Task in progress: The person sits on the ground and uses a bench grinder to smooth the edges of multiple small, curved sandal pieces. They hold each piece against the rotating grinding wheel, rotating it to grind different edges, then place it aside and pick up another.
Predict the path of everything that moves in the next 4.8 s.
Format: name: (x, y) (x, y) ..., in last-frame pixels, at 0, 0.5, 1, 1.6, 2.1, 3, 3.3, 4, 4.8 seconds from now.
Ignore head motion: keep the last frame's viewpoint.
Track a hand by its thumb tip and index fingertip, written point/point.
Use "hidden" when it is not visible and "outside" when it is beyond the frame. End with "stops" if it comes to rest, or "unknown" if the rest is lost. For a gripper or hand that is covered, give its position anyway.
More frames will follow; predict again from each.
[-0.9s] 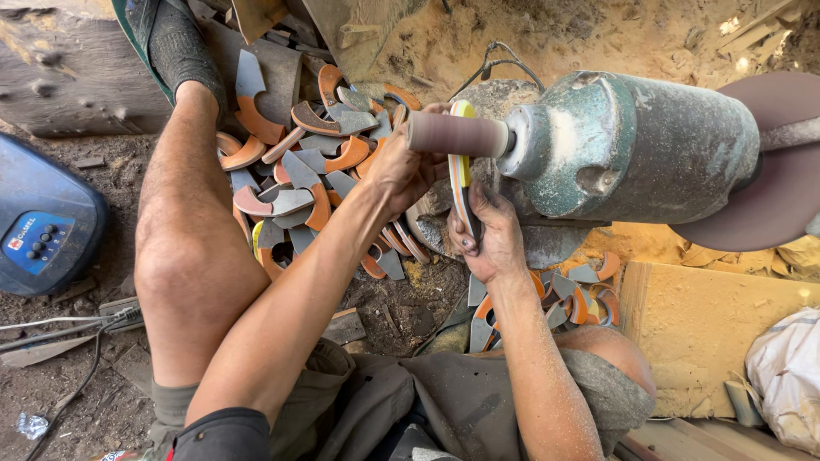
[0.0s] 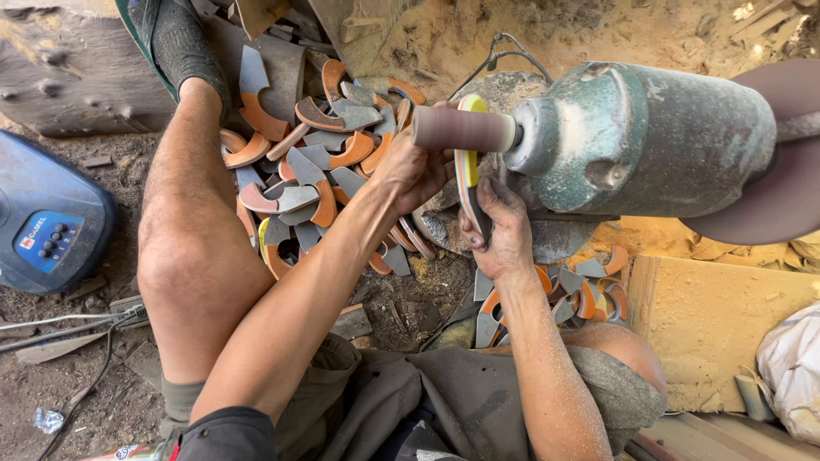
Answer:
curved yellow and gray layered sandal piece: (468, 173) (458, 211) (462, 200) (463, 142) (456, 177) (456, 221) (452, 206) (452, 196) (433, 183)
left hand: (452, 113)/(469, 103) (441, 184)/(466, 155) (448, 167)/(468, 148) (447, 71)/(448, 79) (452, 136)/(455, 119) (442, 166)/(461, 165) (448, 151)/(464, 143) (448, 143)/(460, 148) (426, 138)/(439, 131)
right hand: (488, 181)/(469, 189) (482, 222)/(465, 213) (480, 214)/(459, 210) (466, 157)/(454, 161) (465, 192)/(447, 204) (475, 198)/(451, 195) (469, 175)/(446, 179) (467, 154)/(447, 157) (419, 213)/(424, 222)

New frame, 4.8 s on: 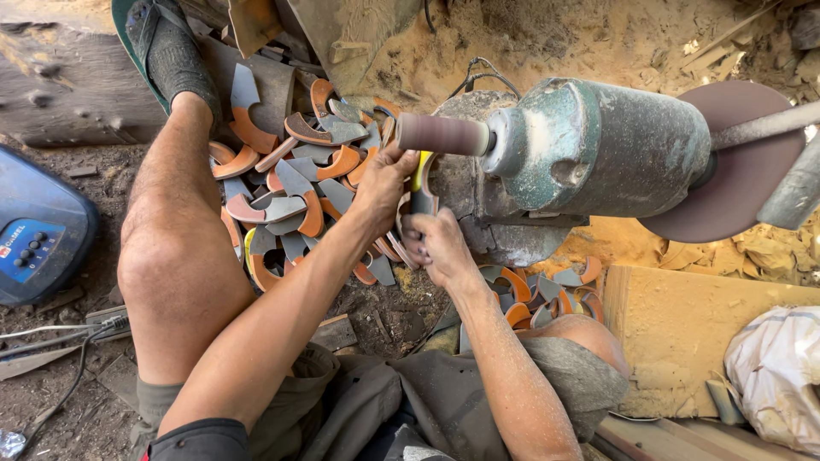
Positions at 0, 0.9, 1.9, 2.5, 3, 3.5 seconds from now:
curved yellow and gray layered sandal piece: (422, 192) (462, 117) (434, 159) (442, 164) (441, 181) (442, 182)
left hand: (415, 150)/(428, 145) (448, 126)/(452, 114) (427, 142)/(431, 137) (431, 152)/(436, 151) (427, 168)/(437, 165) (427, 168)/(441, 160)
right hand: (408, 219)/(412, 227) (426, 155)/(420, 146) (426, 191)/(427, 209) (431, 193)/(447, 192) (432, 206)/(452, 211) (436, 211)/(450, 217)

